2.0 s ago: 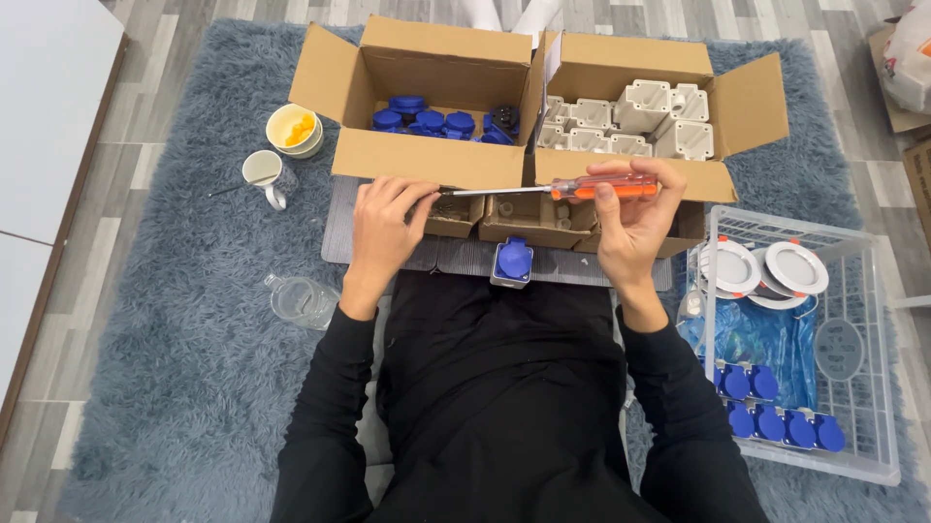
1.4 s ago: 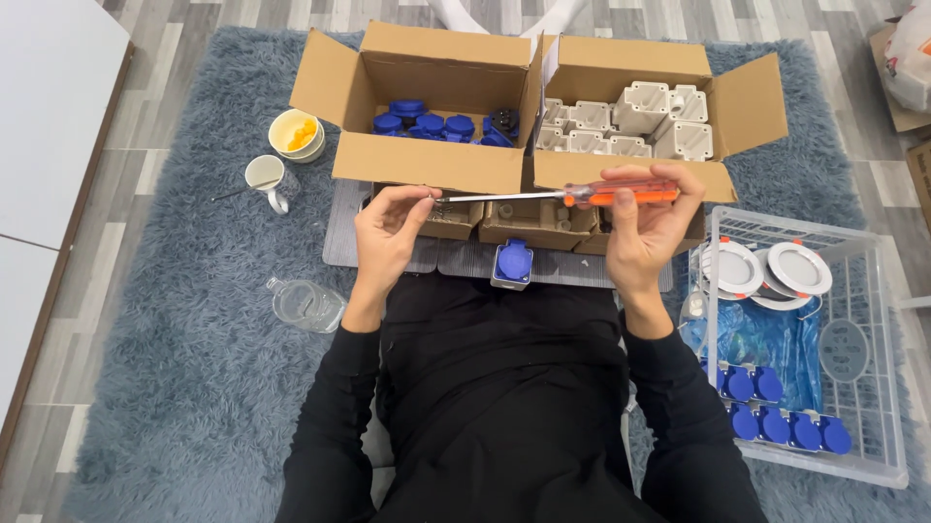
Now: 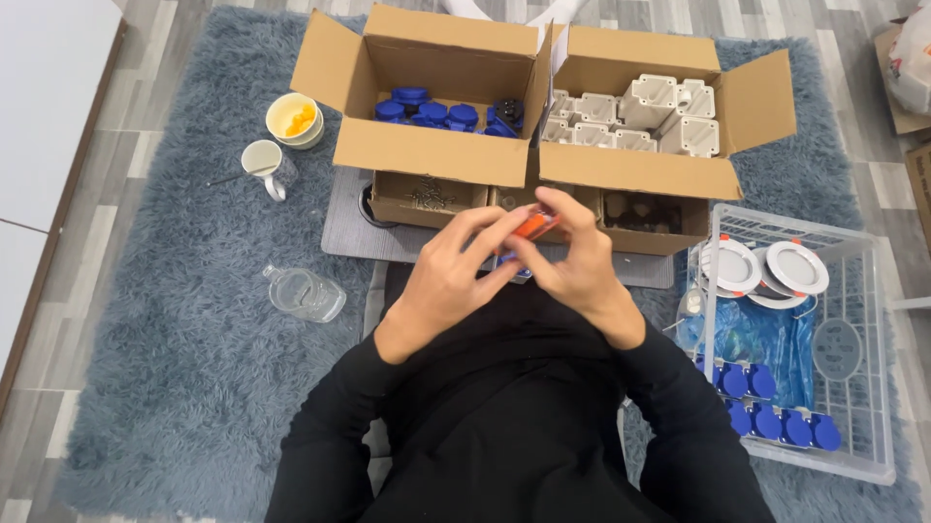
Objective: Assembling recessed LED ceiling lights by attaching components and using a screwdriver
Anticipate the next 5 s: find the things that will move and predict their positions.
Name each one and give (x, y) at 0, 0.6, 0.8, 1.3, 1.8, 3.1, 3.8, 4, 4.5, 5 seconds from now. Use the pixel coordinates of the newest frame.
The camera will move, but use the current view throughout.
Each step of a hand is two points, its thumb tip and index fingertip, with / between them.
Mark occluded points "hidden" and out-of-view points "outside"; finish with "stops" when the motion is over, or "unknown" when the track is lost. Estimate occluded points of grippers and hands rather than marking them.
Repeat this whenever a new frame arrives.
orange-handled screwdriver: (529, 228) (465, 211) (484, 200) (513, 215) (511, 219) (523, 223) (526, 228) (520, 224) (524, 217) (527, 220)
left hand: (526, 254)/(525, 210) (477, 220)/(448, 166) (493, 215)/(473, 161) (527, 226)/(531, 190) (532, 233)/(534, 185) (533, 235)/(547, 194) (527, 225)/(553, 194) (536, 235)/(544, 193) stops
right hand: (509, 239)/(546, 186) (533, 256)/(537, 236) (518, 265)/(523, 242) (501, 270)/(516, 247) stops

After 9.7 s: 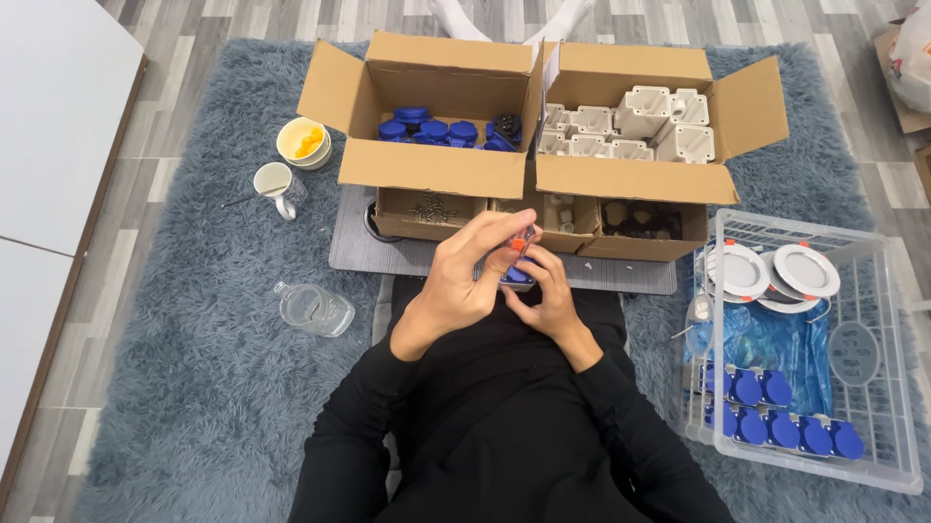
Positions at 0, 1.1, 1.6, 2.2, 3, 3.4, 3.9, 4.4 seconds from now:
orange-handled screwdriver: (521, 243) (400, 197) (424, 202) (391, 199) (365, 214) (334, 210) (305, 210) (323, 216)
left hand: (524, 251)/(539, 215) (415, 197)/(354, 165) (436, 202)/(391, 166) (402, 195)/(331, 167) (359, 202)/(256, 182) (323, 200)/(214, 196) (283, 201)/(178, 209) (294, 209)/(194, 213)
right hand: (502, 284)/(517, 260) (503, 284)/(514, 261) (503, 284)/(513, 261) (502, 284)/(513, 262) (495, 230)/(488, 212) (473, 216)/(470, 206) (447, 210)/(436, 209) (470, 213)/(468, 199)

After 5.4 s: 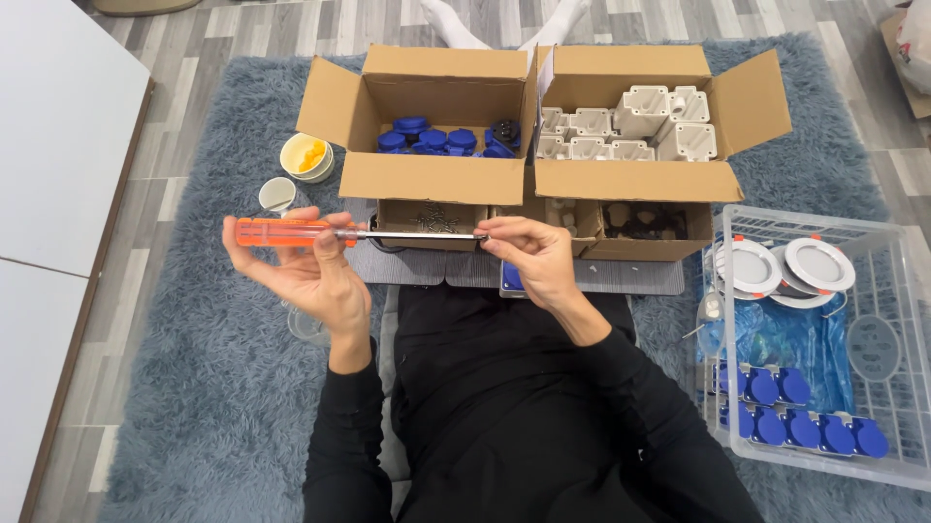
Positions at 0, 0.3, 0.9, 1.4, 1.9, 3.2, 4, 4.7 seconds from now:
orange-handled screwdriver: (343, 234) (357, 237) (303, 264) (315, 258) (326, 258) (339, 250) (346, 251) (349, 246)
small metal screw: (482, 237) (484, 244) (457, 255) (464, 257) (472, 260) (478, 256) stops
left hand: (316, 228)/(220, 233) (336, 225)/(239, 226) (283, 255)/(171, 258) (298, 251)/(184, 246) (314, 249)/(205, 240) (331, 243)/(217, 235) (338, 244)/(220, 231) (341, 241)/(224, 227)
right hand: (487, 243)/(491, 228) (481, 254)/(488, 248) (480, 346)/(481, 321) (503, 347)/(497, 345) (496, 338)/(499, 331) (481, 332)/(495, 327) (491, 348)/(493, 339) (497, 339)/(499, 332)

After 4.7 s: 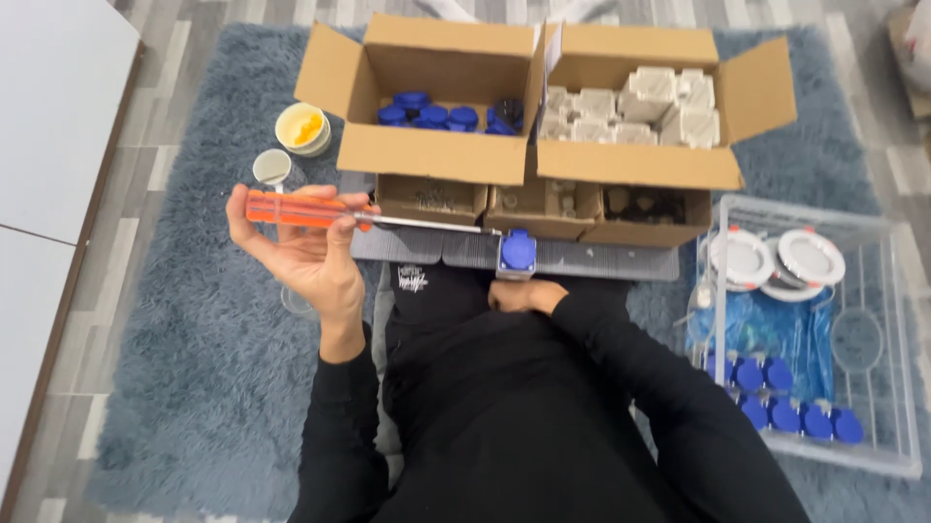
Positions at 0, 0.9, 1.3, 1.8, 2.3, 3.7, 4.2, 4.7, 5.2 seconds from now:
orange-handled screwdriver: (358, 216) (393, 204) (464, 187) (515, 193) (520, 198) stops
left hand: (350, 211)/(230, 192) (409, 199)/(308, 164) (485, 198)/(429, 138) (521, 174)/(530, 138) (518, 183)/(533, 142) (525, 194)/(535, 150) (519, 196)/(539, 159) (533, 201)/(539, 157) (540, 207)/(533, 161)
right hand: (496, 320)/(498, 314) (505, 300)/(506, 299) (500, 275)/(503, 264) (503, 274)/(507, 268) stops

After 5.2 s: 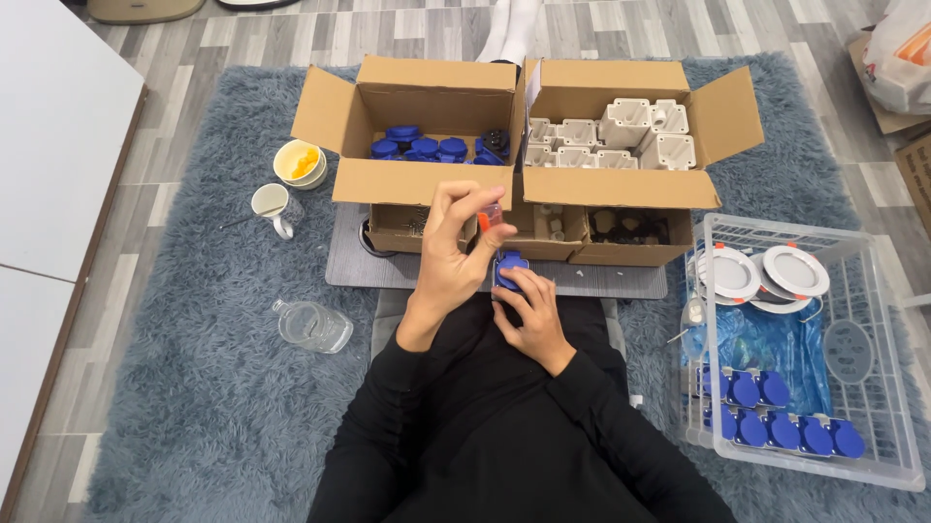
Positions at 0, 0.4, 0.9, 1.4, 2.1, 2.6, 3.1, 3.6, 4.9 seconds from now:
left hand: (513, 226)/(504, 184) (515, 233)/(506, 187) (506, 223)/(499, 184) (494, 223)/(497, 182) (488, 218)/(502, 181) (495, 222)/(501, 183) (510, 227)/(498, 179) (487, 222)/(493, 177) (496, 224)/(505, 185)

